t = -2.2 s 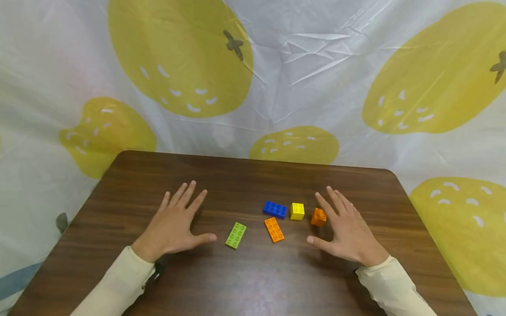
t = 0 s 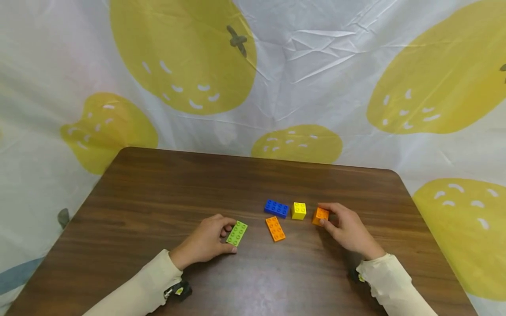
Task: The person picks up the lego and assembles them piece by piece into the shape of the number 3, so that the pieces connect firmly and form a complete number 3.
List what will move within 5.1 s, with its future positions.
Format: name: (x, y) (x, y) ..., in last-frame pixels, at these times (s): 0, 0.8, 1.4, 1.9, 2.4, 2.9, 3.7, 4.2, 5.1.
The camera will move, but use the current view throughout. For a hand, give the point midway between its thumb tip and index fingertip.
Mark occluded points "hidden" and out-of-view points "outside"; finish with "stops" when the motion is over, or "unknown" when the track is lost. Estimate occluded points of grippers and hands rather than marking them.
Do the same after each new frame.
lime green flat rectangular lego brick: (237, 233) (239, 232) (240, 234) (244, 240) (250, 246) (255, 252) stops
orange square lego brick: (321, 217) (321, 216) (320, 218) (316, 221) (304, 229) (287, 238) (275, 248) (270, 252) (269, 253)
left hand: (240, 232) (242, 232) (242, 233) (243, 237) (246, 241) (250, 244) (256, 251) stops
right hand: (319, 210) (320, 212) (320, 214) (314, 218) (302, 225) (286, 234) (275, 243) (270, 249) (268, 246)

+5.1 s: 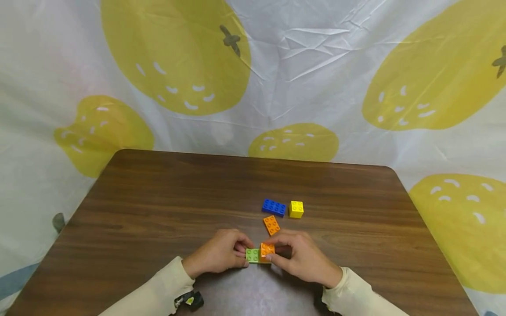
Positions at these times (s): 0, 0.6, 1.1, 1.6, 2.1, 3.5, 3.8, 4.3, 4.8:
right hand: (267, 246) (265, 247) (264, 247) (265, 246) (266, 248) (285, 217) (287, 214) (284, 209) (281, 204)

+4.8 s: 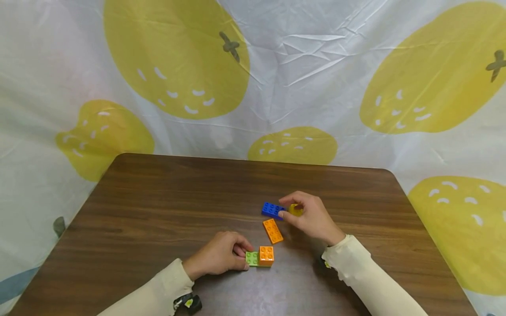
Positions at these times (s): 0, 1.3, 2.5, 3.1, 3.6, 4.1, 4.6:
blue rectangular lego brick: (274, 211) (275, 210) (275, 209) (276, 208) (274, 214) (272, 218) (271, 223)
right hand: (280, 206) (277, 209) (279, 208) (280, 207) (278, 213) (277, 219) (276, 224)

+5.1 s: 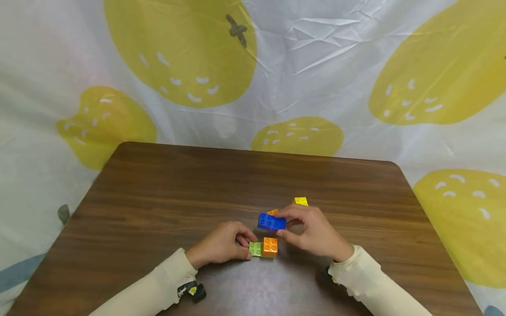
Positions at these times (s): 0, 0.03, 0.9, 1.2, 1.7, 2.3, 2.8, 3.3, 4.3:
blue rectangular lego brick: (272, 222) (272, 223) (268, 234) (268, 237) (266, 240) stops
right hand: (277, 222) (277, 223) (275, 232) (273, 235) (274, 238) stops

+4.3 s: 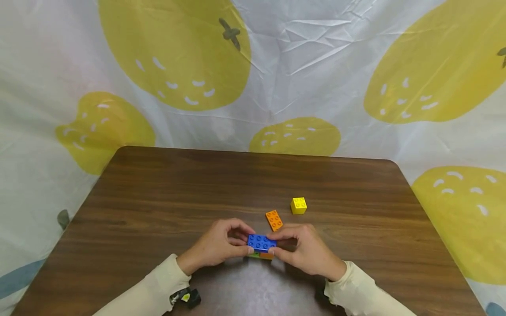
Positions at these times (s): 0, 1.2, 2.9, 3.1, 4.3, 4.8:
right hand: (269, 240) (281, 225) (295, 201) (295, 202) (301, 202) (300, 202)

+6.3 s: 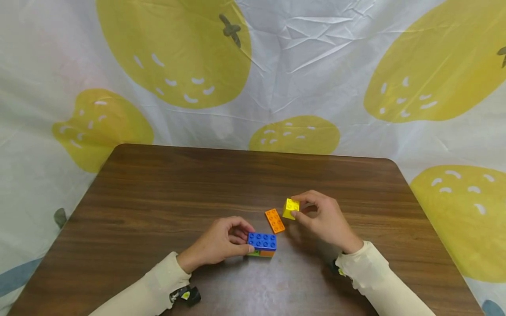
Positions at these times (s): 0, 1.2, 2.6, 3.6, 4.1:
yellow square lego brick: (291, 209) (278, 221) (272, 236) stops
right hand: (293, 205) (280, 216) (272, 233) stops

